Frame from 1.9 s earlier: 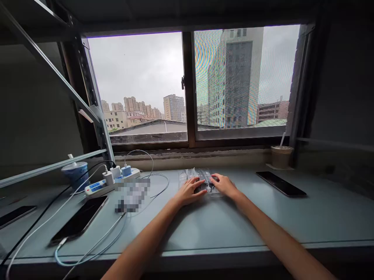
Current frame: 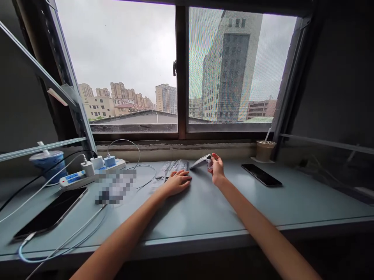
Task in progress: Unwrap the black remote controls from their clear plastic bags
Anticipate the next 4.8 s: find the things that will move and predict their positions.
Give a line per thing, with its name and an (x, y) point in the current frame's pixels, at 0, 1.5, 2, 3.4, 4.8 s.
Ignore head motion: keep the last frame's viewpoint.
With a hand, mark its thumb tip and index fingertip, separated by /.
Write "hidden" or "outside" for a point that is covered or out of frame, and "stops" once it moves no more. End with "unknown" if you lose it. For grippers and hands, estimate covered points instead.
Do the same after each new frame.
black remote control: (200, 162) (174, 170) stops
clear plastic bag: (202, 162) (183, 166) (183, 168) stops
left hand: (190, 183)/(193, 180) (181, 174)/(177, 166) stops
right hand: (211, 156)/(212, 155) (205, 160)/(203, 162) (199, 166)/(196, 165) (195, 168)/(199, 171) (195, 168)/(196, 171)

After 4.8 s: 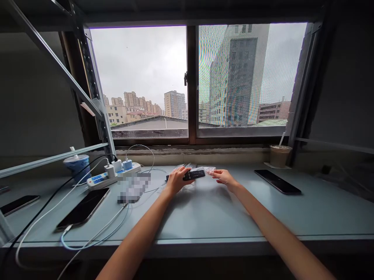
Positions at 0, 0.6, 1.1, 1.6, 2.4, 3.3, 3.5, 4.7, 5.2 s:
black remote control: (187, 176) (188, 177) (188, 176) (188, 177) (189, 178) (189, 174) (190, 173) (220, 168) (222, 169)
clear plastic bag: (195, 173) (195, 174) (195, 174) (195, 174) (196, 176) (195, 173) (195, 172) (189, 165) (213, 188)
left hand: (193, 180)/(191, 171) (194, 181)/(192, 172) (194, 181)/(192, 172) (195, 181)/(193, 172) (193, 183)/(195, 174) (190, 179)/(192, 171) (186, 179)/(188, 171) (181, 168)/(180, 170) (209, 195)/(205, 188)
right hand: (207, 172)/(208, 175) (207, 175)/(209, 177) (207, 174)/(210, 177) (206, 173)/(207, 175) (206, 176)/(207, 179) (205, 173)/(206, 174) (207, 170)/(206, 172) (236, 168)/(237, 166) unknown

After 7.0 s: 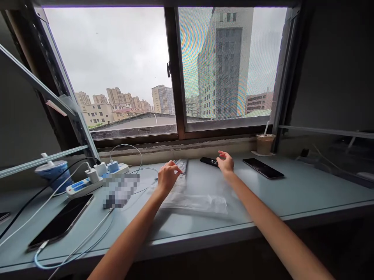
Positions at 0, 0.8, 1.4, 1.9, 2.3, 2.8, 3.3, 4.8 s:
black remote control: (182, 170) (182, 170) (182, 170) (182, 170) (182, 170) (188, 176) (186, 170) (189, 164)
clear plastic bag: (182, 172) (182, 172) (182, 172) (182, 172) (182, 172) (190, 175) (189, 168) (196, 157)
left hand: (181, 171)/(180, 173) (180, 174)/(179, 175) (186, 180)/(179, 178) (183, 183)/(181, 180) (183, 176)/(183, 178) (193, 172)/(194, 175) (191, 166)/(193, 162) (184, 174)/(186, 165)
right hand: (218, 159)/(219, 153) (204, 162)/(205, 158) (203, 160)/(204, 165) (202, 159)/(204, 166) (198, 166)/(200, 171) (195, 182)/(190, 169) (191, 177)/(189, 172) (194, 162)/(193, 157)

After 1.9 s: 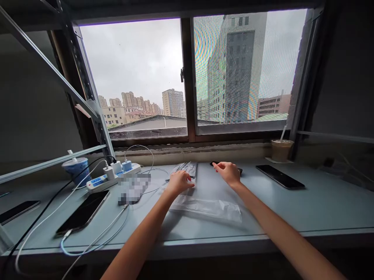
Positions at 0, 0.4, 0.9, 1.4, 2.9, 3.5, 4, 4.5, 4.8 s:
black remote control: (192, 170) (192, 170) (201, 179) (199, 173) (201, 167) (193, 170) stops
clear plastic bag: (191, 172) (191, 172) (203, 178) (203, 171) (209, 161) (200, 165) (199, 167) stops
left hand: (193, 185)/(191, 183) (193, 179)/(193, 181) (204, 175)/(205, 178) (203, 169)/(205, 165) (195, 176)/(197, 167) (194, 176)/(190, 169) stops
right hand: (213, 163)/(215, 170) (209, 170)/(211, 174) (206, 186)/(200, 172) (201, 180)/(199, 175) (205, 166)/(204, 160) (215, 161)/(213, 163) (217, 161)/(210, 167) (213, 164)/(210, 165) (212, 166)/(213, 167)

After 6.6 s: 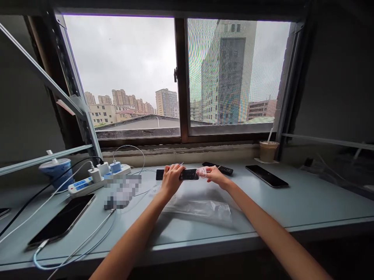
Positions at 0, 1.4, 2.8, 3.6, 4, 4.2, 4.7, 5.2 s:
black remote control: (178, 174) (187, 170) (208, 167) (204, 173) (209, 172) (209, 172) (209, 172) (212, 171)
clear plastic bag: (186, 173) (183, 170) (185, 161) stops
left hand: (181, 176)/(186, 172) (174, 174)/(177, 170) (176, 168)/(176, 168) (175, 169)/(176, 174) stops
right hand: (197, 173)/(196, 174) (204, 165)/(203, 165) (223, 160)/(222, 158) (207, 176)/(211, 172) (213, 175)/(215, 170) (209, 174)/(209, 166) (212, 172)/(211, 172) (214, 173)/(216, 172)

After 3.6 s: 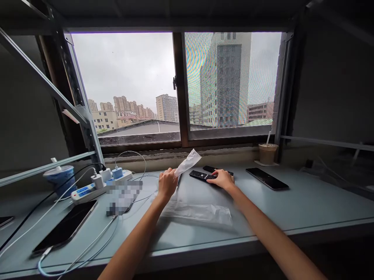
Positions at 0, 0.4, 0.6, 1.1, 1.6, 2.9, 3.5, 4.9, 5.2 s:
black remote control: (205, 177) (209, 176) (209, 176) stops
clear plastic bag: (185, 164) (185, 164) (185, 165) (186, 164) (185, 164) (182, 162) (183, 162) (192, 169) (200, 186)
left hand: (176, 174)/(177, 179) (176, 174)/(177, 179) (176, 174)/(177, 179) (176, 174)/(177, 179) (176, 174)/(176, 179) (173, 174)/(175, 177) (174, 173)/(176, 178) (181, 177)/(181, 182) (188, 187)/(187, 190)
right hand: (208, 180)/(212, 176) (213, 179)/(215, 174) (209, 178)/(210, 170) (212, 176)/(212, 176) stops

